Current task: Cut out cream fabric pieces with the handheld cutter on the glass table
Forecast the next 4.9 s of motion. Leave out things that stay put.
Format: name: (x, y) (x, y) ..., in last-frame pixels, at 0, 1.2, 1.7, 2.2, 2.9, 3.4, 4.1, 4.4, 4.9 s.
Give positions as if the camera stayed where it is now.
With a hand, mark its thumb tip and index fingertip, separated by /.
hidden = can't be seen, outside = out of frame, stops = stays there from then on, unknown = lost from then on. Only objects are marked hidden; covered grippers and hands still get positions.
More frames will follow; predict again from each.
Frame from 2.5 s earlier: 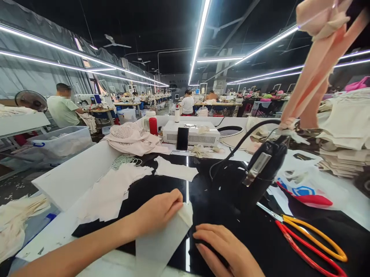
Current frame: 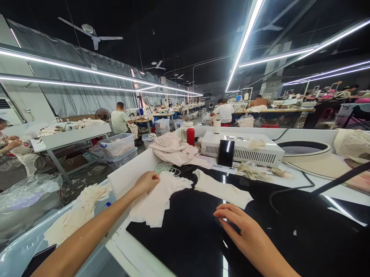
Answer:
cream fabric piece: (157, 194) (156, 193) (192, 229) (206, 236) (197, 236) (201, 227) (218, 240) (216, 239) (216, 247)
left hand: (162, 180)/(160, 177) (164, 180)/(165, 173) (191, 213)/(204, 197) (216, 221)/(206, 217) (209, 215)/(201, 223) (209, 208)/(206, 215) outside/(239, 263) outside/(241, 262) outside/(236, 276)
right hand: (219, 217)/(214, 220) (216, 231)/(210, 237) (201, 224)/(197, 211) (209, 222)/(210, 233) (194, 256)/(212, 268) (208, 240)/(223, 257) (269, 231)/(236, 208) (253, 237)/(230, 227) (264, 266)/(231, 243)

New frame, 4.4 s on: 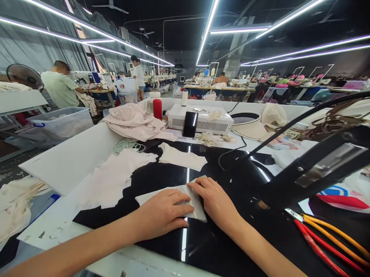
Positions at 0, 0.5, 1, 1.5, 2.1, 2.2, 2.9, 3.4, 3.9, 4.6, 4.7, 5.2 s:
cream fabric piece: (176, 200) (175, 207) (176, 211) (174, 206) stops
black handheld cutter: (318, 169) (318, 169) (318, 169) (290, 172) (266, 199) (263, 197) (253, 196) (258, 205) (256, 208) (250, 210) stops
left hand: (189, 225)/(193, 212) (182, 231)/(188, 225) (175, 204)/(179, 206) (190, 229)/(189, 229) (196, 230)/(196, 238) (194, 230)/(194, 239) (196, 233)/(198, 241) (199, 240)/(197, 237) (194, 233)/(200, 238) (191, 239)/(198, 247) (192, 240)/(198, 247) (192, 239)/(199, 244)
right hand: (203, 191)/(187, 188) (208, 213)/(184, 205) (247, 203)/(296, 168) (243, 179)/(277, 170) (230, 209)/(251, 171) (228, 205)/(250, 171) (219, 202)/(242, 171) (221, 215)/(245, 178) (221, 213)/(246, 180) stops

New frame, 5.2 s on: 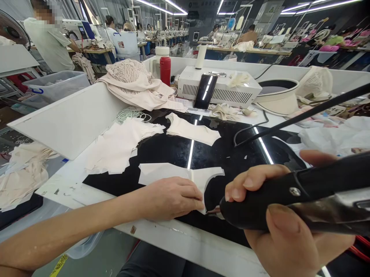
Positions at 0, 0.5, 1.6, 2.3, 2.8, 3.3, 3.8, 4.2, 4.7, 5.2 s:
cream fabric piece: (181, 176) (180, 176) (180, 176) (181, 190) (178, 198) (171, 194) stops
black handheld cutter: (317, 196) (318, 197) (322, 192) outside outside outside outside outside outside outside
left hand: (199, 206)/(205, 210) (198, 206)/(204, 211) (199, 206)/(206, 211) (192, 225)/(199, 225) (215, 204)/(221, 205) (208, 200)/(218, 194) (207, 200)/(215, 192) (205, 199)/(217, 192) (206, 200)/(215, 192) (207, 202)/(216, 192)
right hand: (265, 194)/(303, 155) (268, 195)/(306, 156) (277, 192)/(312, 153) (308, 195)/(352, 152) (296, 159)/(326, 158) (277, 161)/(336, 148) (285, 155)/(330, 151) (287, 157)/(330, 149) (292, 157)/(331, 150) (315, 167)/(328, 162)

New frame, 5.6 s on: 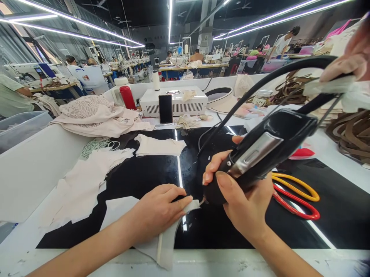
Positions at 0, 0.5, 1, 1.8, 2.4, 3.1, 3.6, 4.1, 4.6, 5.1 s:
cream fabric piece: (151, 223) (154, 222) (156, 222) (158, 222) (157, 222) (157, 222) (158, 222) (155, 221) (156, 209) (160, 204)
black handheld cutter: (259, 152) (268, 154) (260, 154) (249, 153) (243, 160) (239, 162) (249, 162) (259, 161) (270, 187) (269, 193)
left hand: (186, 211)/(192, 201) (179, 212)/(189, 214) (174, 211)/(184, 213) (176, 213)/(185, 213) (178, 212)/(186, 213) (177, 212)/(186, 212) (177, 211)/(186, 211) (159, 224)/(175, 221) (161, 217)/(179, 210) (191, 244)/(185, 214)
right hand: (216, 168)/(235, 156) (220, 174)/(240, 143) (218, 169)/(238, 140) (214, 161)/(233, 138) (214, 169)/(231, 140) (206, 174)/(223, 145) (215, 174)/(234, 146) (211, 175)/(235, 147) (205, 193)/(241, 163) (207, 197)/(238, 168)

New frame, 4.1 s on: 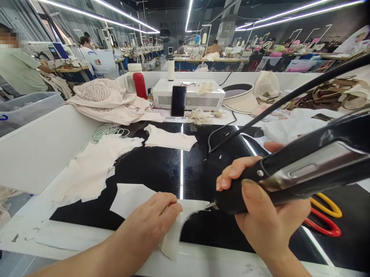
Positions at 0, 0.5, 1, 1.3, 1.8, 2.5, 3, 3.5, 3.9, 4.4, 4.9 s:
cream fabric piece: (160, 211) (161, 199) (165, 195) (166, 195) (170, 194) (171, 192) (171, 192) (170, 192) (170, 193) (170, 193) (179, 200)
black handheld cutter: (301, 165) (322, 197) (315, 204) (316, 191) (266, 169) (263, 169) (262, 158) (263, 167) (256, 154) (262, 161) (279, 146)
left hand: (163, 214)/(180, 213) (165, 208)/(184, 204) (193, 237)/(189, 208) (194, 257)/(196, 213) (200, 260)/(200, 214) (203, 260)/(200, 213) (202, 261)/(200, 216) (198, 262)/(195, 215) (197, 260)/(195, 215) (197, 258)/(195, 214) (152, 201)/(175, 203)
right hand: (234, 174)/(266, 147) (231, 193)/(278, 165) (229, 197)/(272, 170) (245, 191)/(277, 161) (224, 169)/(251, 144) (225, 171)/(253, 146) (214, 162)/(242, 140) (221, 169)/(248, 144) (207, 161)/(236, 139) (215, 168)/(242, 144) (224, 154)/(251, 134)

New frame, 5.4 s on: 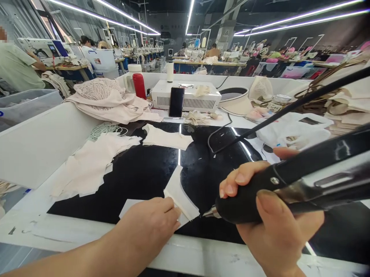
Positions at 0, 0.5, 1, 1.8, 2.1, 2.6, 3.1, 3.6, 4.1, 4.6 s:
cream fabric piece: (171, 202) (169, 204) (169, 200) (169, 199) (170, 199) (170, 201) (171, 203) (171, 227) stops
black handheld cutter: (306, 178) (296, 173) (287, 175) (270, 174) (261, 167) (260, 160) (256, 156) (268, 174) (271, 174) (274, 171)
left hand: (172, 219)/(173, 225) (195, 226)/(198, 227) (186, 217)/(194, 213) (187, 219)/(194, 212) (188, 219)/(194, 213) (186, 218)/(194, 210) (189, 230)/(196, 212) (179, 217)/(181, 203) (175, 212)/(179, 200) (171, 210)/(176, 203)
right hand: (254, 183)/(277, 152) (239, 182)/(260, 155) (235, 184)/(261, 158) (238, 176)/(261, 151) (227, 171)/(251, 146) (222, 163)/(248, 142) (214, 163)/(238, 143) (222, 180)/(247, 156) (221, 181)/(246, 152) (219, 181)/(247, 154)

